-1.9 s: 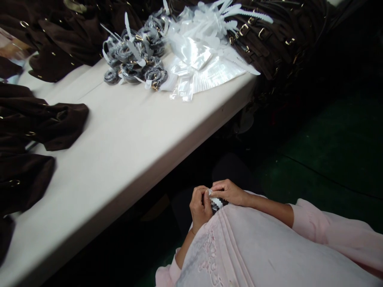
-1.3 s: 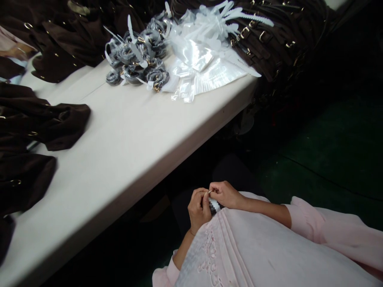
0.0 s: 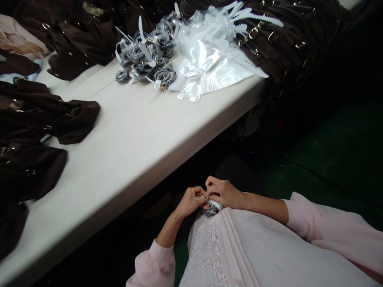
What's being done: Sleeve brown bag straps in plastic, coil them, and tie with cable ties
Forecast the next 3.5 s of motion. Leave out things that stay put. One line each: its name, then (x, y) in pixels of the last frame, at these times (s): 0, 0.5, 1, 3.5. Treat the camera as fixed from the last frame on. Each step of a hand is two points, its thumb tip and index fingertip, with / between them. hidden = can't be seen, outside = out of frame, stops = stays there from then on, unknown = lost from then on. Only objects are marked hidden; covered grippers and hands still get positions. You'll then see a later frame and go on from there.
coiled plastic-sleeved strap with white tie: (211, 207) (213, 207) (211, 208) (237, 122)
left hand: (210, 196)/(207, 198) (210, 194)/(208, 195) (214, 195)/(210, 199) (172, 125)/(176, 126)
right hand: (209, 195)/(209, 200) (211, 198)/(214, 205) (211, 199)/(211, 202) (249, 97)/(242, 106)

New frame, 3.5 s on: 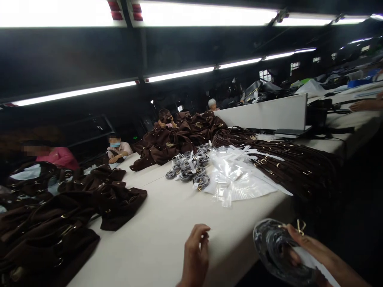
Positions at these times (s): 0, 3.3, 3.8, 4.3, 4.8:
brown bag strap with gold hooks: hidden hidden (343, 157) outside (274, 278)
right hand: (282, 224)/(279, 229) (289, 139)/(291, 138) outside outside outside

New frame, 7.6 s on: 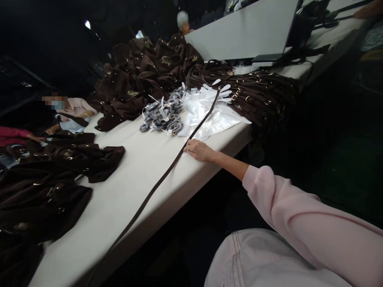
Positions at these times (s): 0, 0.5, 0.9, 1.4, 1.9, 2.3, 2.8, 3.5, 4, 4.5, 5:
brown bag strap with gold hooks: (147, 201) (119, 251) (124, 260) (132, 275) (159, 239) (184, 250) (186, 243) (204, 243) (218, 238) (216, 235) (214, 250)
right hand: (189, 151)/(185, 152) (190, 147)/(187, 148) (190, 145)/(188, 144) (198, 151)/(199, 148) (191, 245)/(191, 256) (196, 236)/(203, 244) (216, 229)/(213, 228) (210, 234)/(210, 226) (215, 228)/(228, 240) (234, 208)/(228, 201) (218, 256)/(208, 245)

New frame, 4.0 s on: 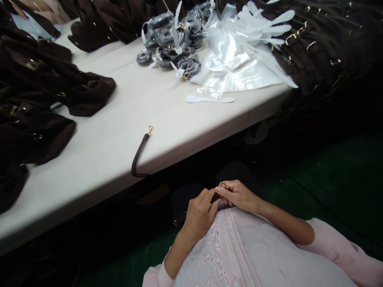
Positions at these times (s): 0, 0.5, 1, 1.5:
brown bag strap with gold hooks: (214, 197) (211, 194) (210, 206) (214, 203)
left hand: (218, 201)/(220, 193) (206, 204)/(207, 201) (209, 214)/(206, 195) (207, 205)/(206, 205)
right hand: (215, 190)/(223, 200) (235, 176)/(230, 169) (214, 212)/(205, 201) (218, 211)/(212, 201)

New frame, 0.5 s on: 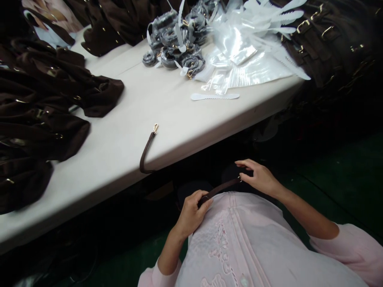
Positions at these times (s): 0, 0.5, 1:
brown bag strap with gold hooks: (215, 191) (214, 202) (218, 200)
left hand: (211, 200)/(211, 198) (213, 210)/(211, 191) (211, 201)/(210, 202)
right hand: (240, 173)/(235, 166) (218, 208)/(209, 198) (222, 207)/(217, 198)

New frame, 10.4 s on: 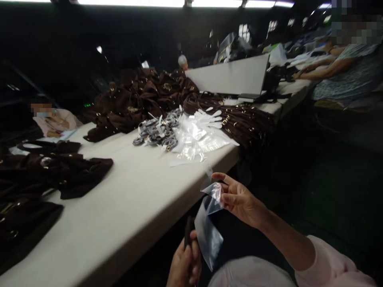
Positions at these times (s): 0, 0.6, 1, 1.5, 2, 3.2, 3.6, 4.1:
brown bag strap with gold hooks: hidden (197, 242) (205, 243) (208, 250) (198, 250) (200, 253) (207, 240) (215, 239)
long clear plastic sleeve: (208, 219) (212, 211) (211, 203) (214, 206) (207, 206) (215, 207) (214, 200) (222, 199)
right hand: (224, 197)/(216, 177) (220, 229)/(218, 228) (220, 215)/(219, 215) (217, 211)/(216, 209) outside (217, 234)/(223, 245) (217, 219)/(217, 225) (212, 223)/(213, 230)

